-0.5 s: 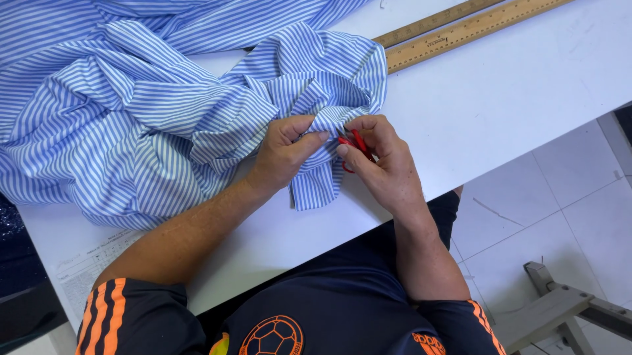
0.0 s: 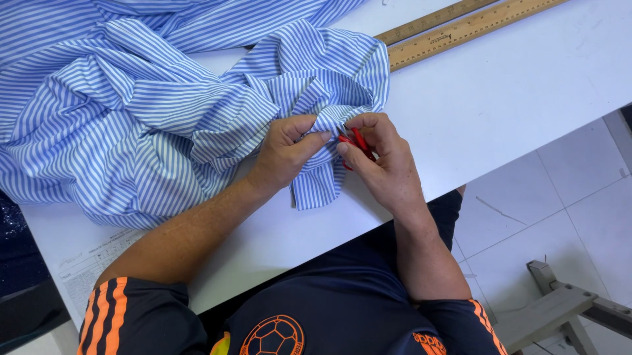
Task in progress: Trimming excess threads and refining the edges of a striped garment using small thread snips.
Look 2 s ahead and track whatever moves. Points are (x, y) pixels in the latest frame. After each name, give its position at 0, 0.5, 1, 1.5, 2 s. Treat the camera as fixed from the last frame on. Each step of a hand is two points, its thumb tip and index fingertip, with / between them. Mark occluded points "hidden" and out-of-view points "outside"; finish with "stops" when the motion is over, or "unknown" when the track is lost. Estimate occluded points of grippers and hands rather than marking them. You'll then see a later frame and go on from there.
red thread snips: (355, 144) (353, 138) (347, 141) (372, 156) (362, 150)
left hand: (323, 133)/(335, 131) (329, 134)/(335, 141) (326, 136)/(323, 149) (328, 133)/(334, 135) (331, 136)/(336, 132)
right hand: (341, 145)/(348, 127) (339, 146)/(350, 119) (348, 140)/(351, 101) (345, 141)/(353, 139) (347, 134)/(339, 137)

